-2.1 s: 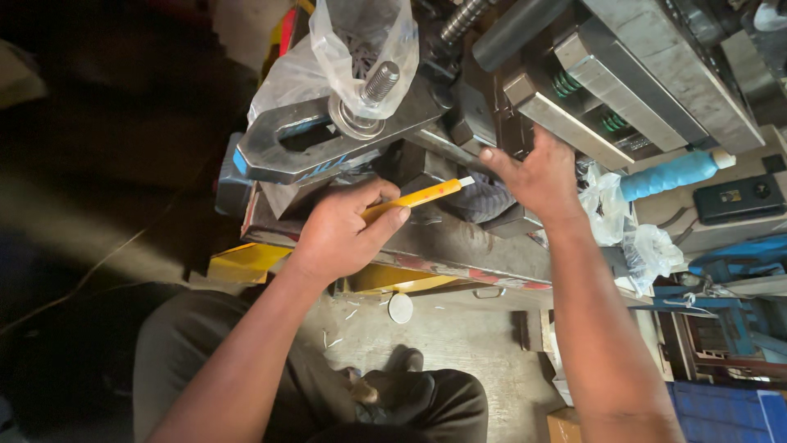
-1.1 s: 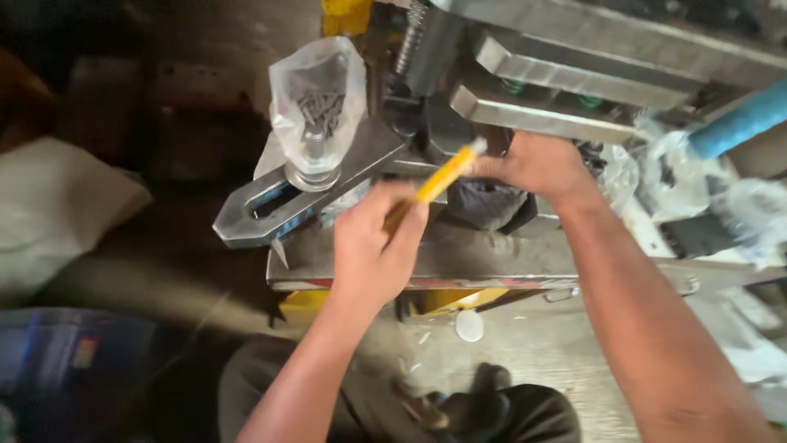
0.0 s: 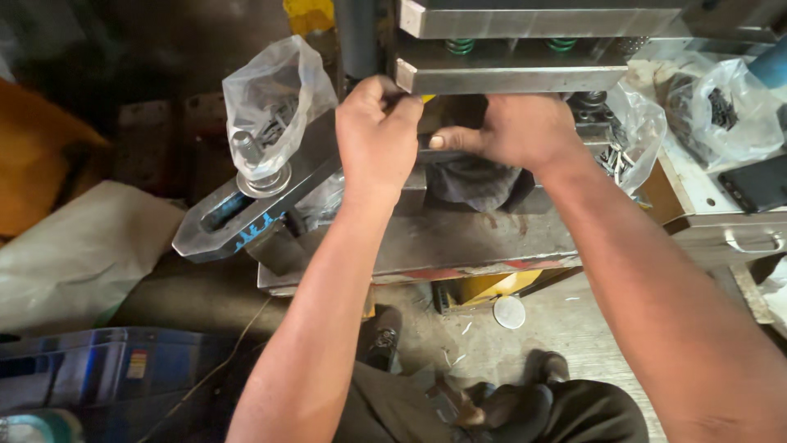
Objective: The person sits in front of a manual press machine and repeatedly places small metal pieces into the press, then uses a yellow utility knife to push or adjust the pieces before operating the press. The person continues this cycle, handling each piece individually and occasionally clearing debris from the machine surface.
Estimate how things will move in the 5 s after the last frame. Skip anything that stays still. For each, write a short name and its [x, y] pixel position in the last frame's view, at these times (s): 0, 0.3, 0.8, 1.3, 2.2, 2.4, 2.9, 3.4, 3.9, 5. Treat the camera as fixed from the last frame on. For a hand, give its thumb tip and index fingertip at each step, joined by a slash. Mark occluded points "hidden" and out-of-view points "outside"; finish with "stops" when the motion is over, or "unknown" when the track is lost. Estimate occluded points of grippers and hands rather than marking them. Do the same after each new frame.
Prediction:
yellow utility knife: [422, 100] [422, 116] [391, 205] [392, 216] [390, 215] [388, 214] [384, 214] stops
small thin metal strip: hidden hidden [453, 104] [452, 100] [451, 92] [450, 89] [451, 79] [443, 70] stops
left hand: [416, 96]/[413, 95] [408, 120]/[405, 121] [375, 229]/[373, 226] [379, 226]/[376, 222] [378, 221]/[373, 217] stops
right hand: [436, 149]/[463, 78] [442, 145]/[458, 87] [450, 166]/[459, 97] [440, 160]/[438, 115] [469, 115]/[470, 101] [469, 108]/[473, 96] [470, 110]/[465, 87] [447, 93]/[463, 64] [446, 96]/[467, 68] [439, 93]/[469, 66]

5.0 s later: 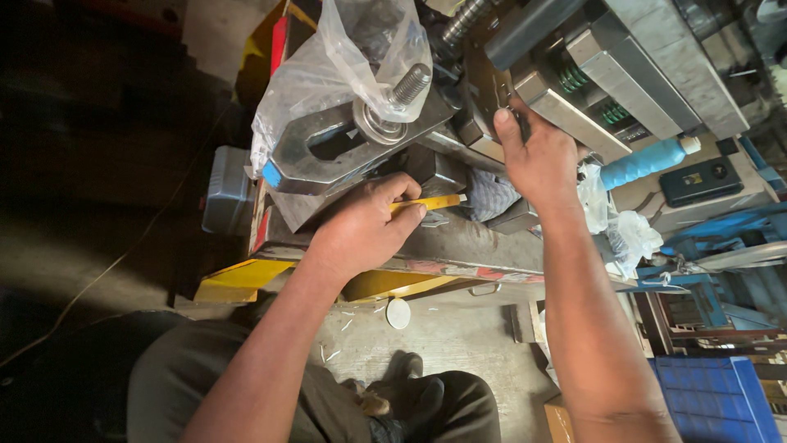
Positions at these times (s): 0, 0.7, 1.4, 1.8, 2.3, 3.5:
yellow utility knife: [424, 204] [424, 204] [425, 203] [424, 204] [425, 203] [382, 212]
left hand: [423, 211]/[414, 200] [423, 211]/[415, 201] [423, 210]/[414, 201] [424, 211]/[414, 202] [424, 211]/[415, 202] [374, 221]/[364, 204]
right hand: [500, 116]/[514, 104] [502, 121]/[517, 109] [501, 119]/[514, 103] [500, 115]/[511, 100] [509, 124]/[511, 102] [491, 180]/[525, 135]

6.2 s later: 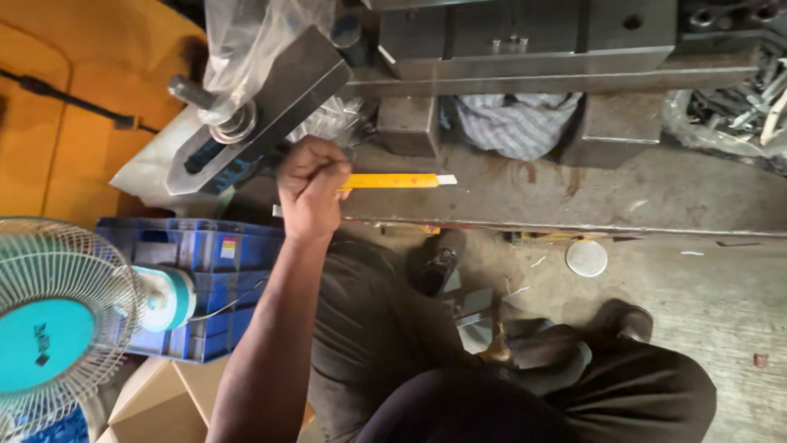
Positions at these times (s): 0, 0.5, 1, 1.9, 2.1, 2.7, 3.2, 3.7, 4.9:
yellow utility knife: [387, 181] [390, 163] [350, 175] [381, 175] [381, 177] [380, 180] [384, 181] [383, 189] [389, 165]
bunch of small metal strips: hidden hidden hidden [676, 184] [614, 195] [586, 178] [596, 175] [575, 173] [574, 181]
left hand: [344, 164]/[341, 159] [339, 155]/[335, 150] [303, 170]/[305, 174] [339, 164]/[333, 159] [341, 163]/[336, 161] [343, 166]/[339, 161] [347, 167]/[347, 162] [350, 165]/[352, 158] [350, 166]/[354, 158]

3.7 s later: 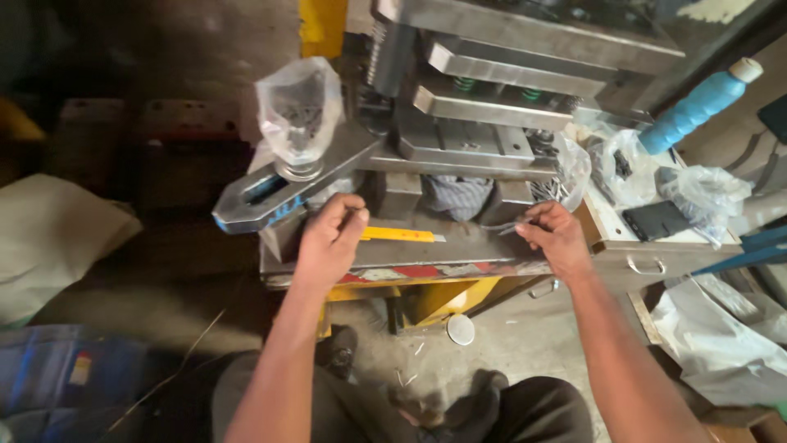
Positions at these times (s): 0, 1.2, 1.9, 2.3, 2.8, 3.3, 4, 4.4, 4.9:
yellow utility knife: [393, 234] [389, 219] [402, 177] [408, 126] [406, 142] [423, 135] [428, 134] [431, 144] [426, 137]
left hand: [365, 216]/[365, 211] [358, 219]/[359, 214] [371, 192]/[372, 189] [395, 119]/[395, 116] [384, 151]/[378, 148] [407, 140]/[406, 136] [409, 137]/[407, 134] [408, 154]/[401, 152] [403, 145]/[401, 145]

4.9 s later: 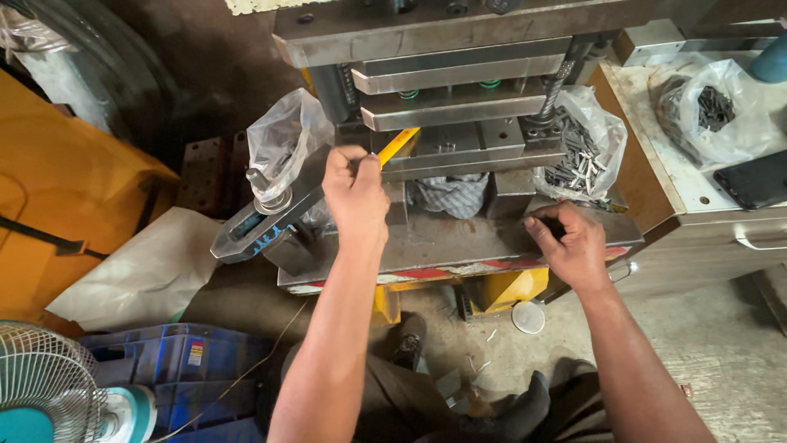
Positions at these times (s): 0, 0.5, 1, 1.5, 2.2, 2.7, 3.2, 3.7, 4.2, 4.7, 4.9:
yellow utility knife: [393, 146] [375, 156] [387, 224] [394, 219] [394, 223] [389, 223] [386, 223] [386, 222] [387, 222] [387, 220] [383, 216]
left hand: [372, 159]/[368, 160] [355, 179]/[346, 177] [364, 231]/[360, 231] [375, 227]/[372, 227] [373, 231]/[369, 229] [369, 230]/[364, 229] [367, 231]/[363, 230] [369, 229]/[364, 229] [368, 230]/[364, 231] [366, 229]/[363, 227] [361, 227]/[356, 226]
right hand: [529, 220]/[536, 218] [530, 220]/[537, 215] [400, 183]/[407, 122] [345, 159]/[345, 151] [419, 184]/[421, 163] [419, 169]/[435, 103] [423, 163]/[418, 142] [396, 156]/[393, 131] [405, 171]/[417, 105] [422, 170]/[429, 96] [432, 164]/[437, 117]

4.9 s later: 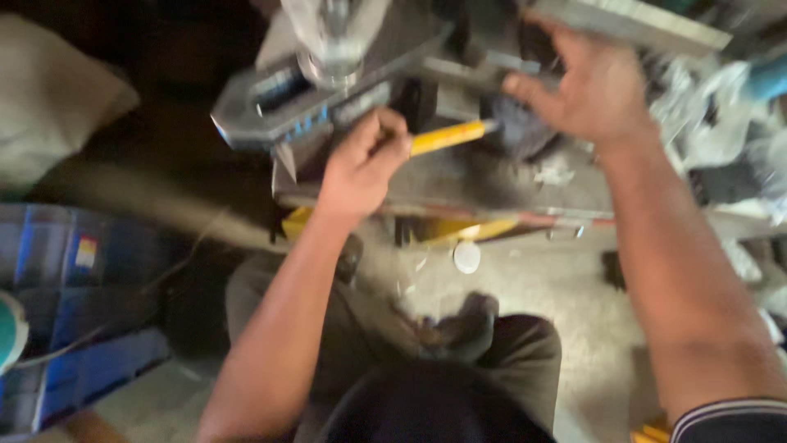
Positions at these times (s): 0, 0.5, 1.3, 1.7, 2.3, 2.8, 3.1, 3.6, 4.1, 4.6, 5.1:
yellow utility knife: [441, 138] [444, 141] [443, 141] [442, 140] [442, 139] [442, 140] [440, 139] [442, 138] [441, 139] [493, 39] [498, 25]
left hand: [407, 143]/[401, 140] [407, 144]/[401, 144] [408, 144]/[402, 143] [412, 144]/[407, 142] [418, 142]/[416, 142] [420, 143]/[417, 144] [417, 144]/[414, 144] [418, 142]/[416, 143] [413, 143]/[409, 144] [466, 45]/[463, 37] [480, 20]/[479, 20]
right hand: [517, 89]/[545, 28] [462, 218]/[473, 198] [438, 215]/[452, 203] [520, 177]/[533, 156] [515, 65]/[545, 5] [509, 54]/outside [509, 51]/outside [515, 51]/outside [531, 41]/[547, 3] [512, 89]/[546, 10] [503, 86]/[540, 5]

